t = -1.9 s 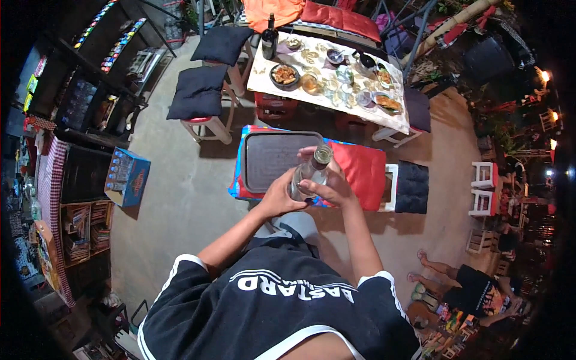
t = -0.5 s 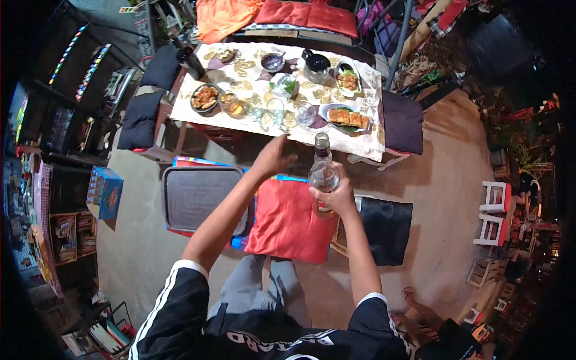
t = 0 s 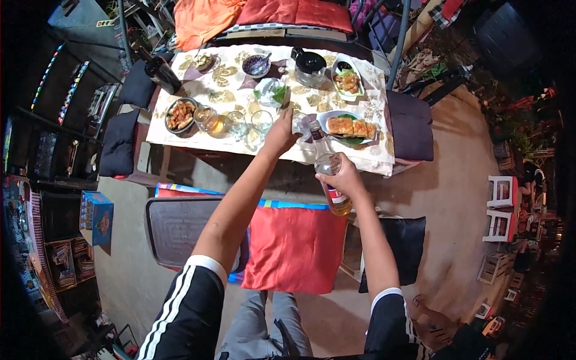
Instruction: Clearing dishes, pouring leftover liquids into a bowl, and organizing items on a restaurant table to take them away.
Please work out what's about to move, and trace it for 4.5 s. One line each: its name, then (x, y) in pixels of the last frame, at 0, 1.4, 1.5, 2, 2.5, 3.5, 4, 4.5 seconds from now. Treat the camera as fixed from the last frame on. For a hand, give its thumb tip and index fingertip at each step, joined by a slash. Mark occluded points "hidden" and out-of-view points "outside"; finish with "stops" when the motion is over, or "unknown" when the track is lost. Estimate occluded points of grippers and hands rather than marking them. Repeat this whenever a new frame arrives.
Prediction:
clear glass liquor bottle with red label: (330, 173) (336, 159) (332, 155) (332, 154) (335, 154) stops
right hand: (318, 176)/(331, 157) (326, 164)/(333, 151) (323, 163)/(330, 149) (326, 163)/(337, 152) (329, 163)/(340, 153) stops

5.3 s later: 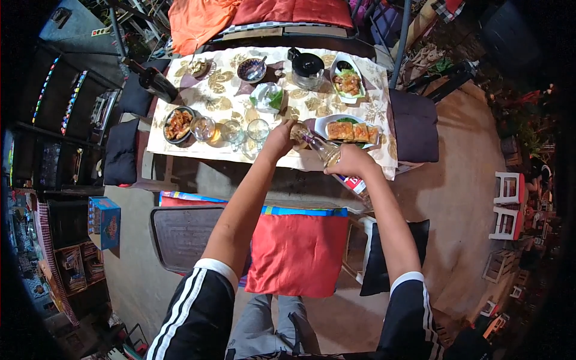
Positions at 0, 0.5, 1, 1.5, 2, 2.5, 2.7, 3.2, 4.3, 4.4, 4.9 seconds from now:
clear glass liquor bottle with red label: (337, 164) (339, 163) (338, 164) (337, 166) (329, 172) (306, 232) (285, 274) (177, 312) (81, 251) (76, 239) (59, 192)
left hand: (297, 144)/(297, 120) (299, 142)/(297, 119) (299, 143)/(297, 120) (299, 141)/(297, 119) (296, 133)/(291, 108) (299, 253)/(291, 216) (282, 294)/(269, 253) (169, 324)/(164, 298) (77, 256)/(75, 242) (74, 244)/(71, 230) (55, 191)/(56, 183)
right hand: (330, 172)/(344, 163) (330, 174)/(343, 162) (329, 173)/(342, 161) (328, 173)/(342, 159) (319, 180)/(335, 160) (295, 248)/(313, 218) (268, 288)/(287, 252) (181, 321)/(181, 292) (94, 267)/(83, 234) (86, 258)/(79, 225) (67, 208)/(64, 185)

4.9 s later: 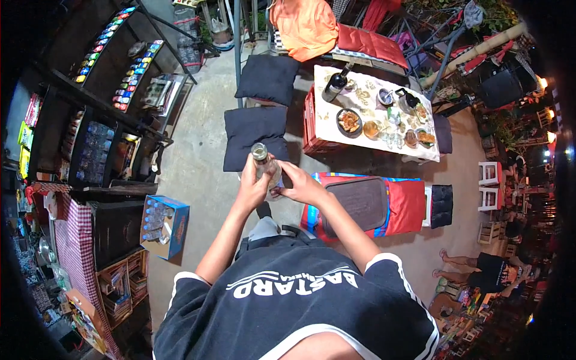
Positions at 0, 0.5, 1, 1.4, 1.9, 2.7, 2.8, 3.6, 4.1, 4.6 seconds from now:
clear glass liquor bottle with red label: (267, 169) (270, 145) (289, 105) (306, 92) (326, 96) (388, 89) (390, 89) (394, 89) (407, 86) (405, 83)
maroon bottle cap: hidden hidden hidden hidden hidden (398, 95) (394, 99) (392, 96) (444, 59) (446, 57)
left hand: (274, 167)/(270, 156) (277, 140)/(270, 129) (297, 94)/(290, 88) (306, 88)/(304, 75) (333, 91)/(329, 81) (389, 85)/(384, 82) (391, 86)/(386, 82) (396, 86)/(389, 82) (416, 87)/(407, 78) (416, 82)/(409, 74)
right hand: (279, 190)/(276, 160) (276, 165)/(276, 131) (298, 123)/(293, 91) (312, 108)/(308, 81) (337, 114)/(332, 87) (390, 105)/(392, 101) (387, 109)/(389, 103) (387, 104)/(387, 104) (432, 73)/(429, 63) (433, 70)/(430, 60)

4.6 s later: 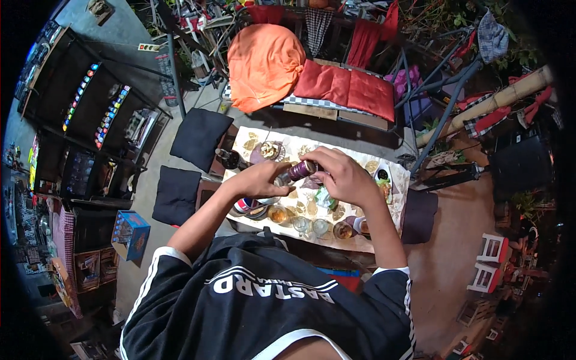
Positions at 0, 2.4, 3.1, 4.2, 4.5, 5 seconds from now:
clear glass liquor bottle with red label: (265, 193) (276, 185) (268, 183) (266, 176) stops
maroon bottle cap: (302, 169) (283, 172) (267, 173) (256, 172) stops
left hand: (288, 190)/(292, 171) (285, 183)/(282, 167) (272, 182)/(275, 169) (336, 184)/(331, 178) (347, 189)/(336, 183) (346, 186)/(340, 177)
right hand: (317, 175)/(309, 158) (279, 178)/(288, 167) (268, 180)/(273, 169) (363, 180)/(366, 168) (358, 182)/(358, 168) (356, 187)/(361, 180)

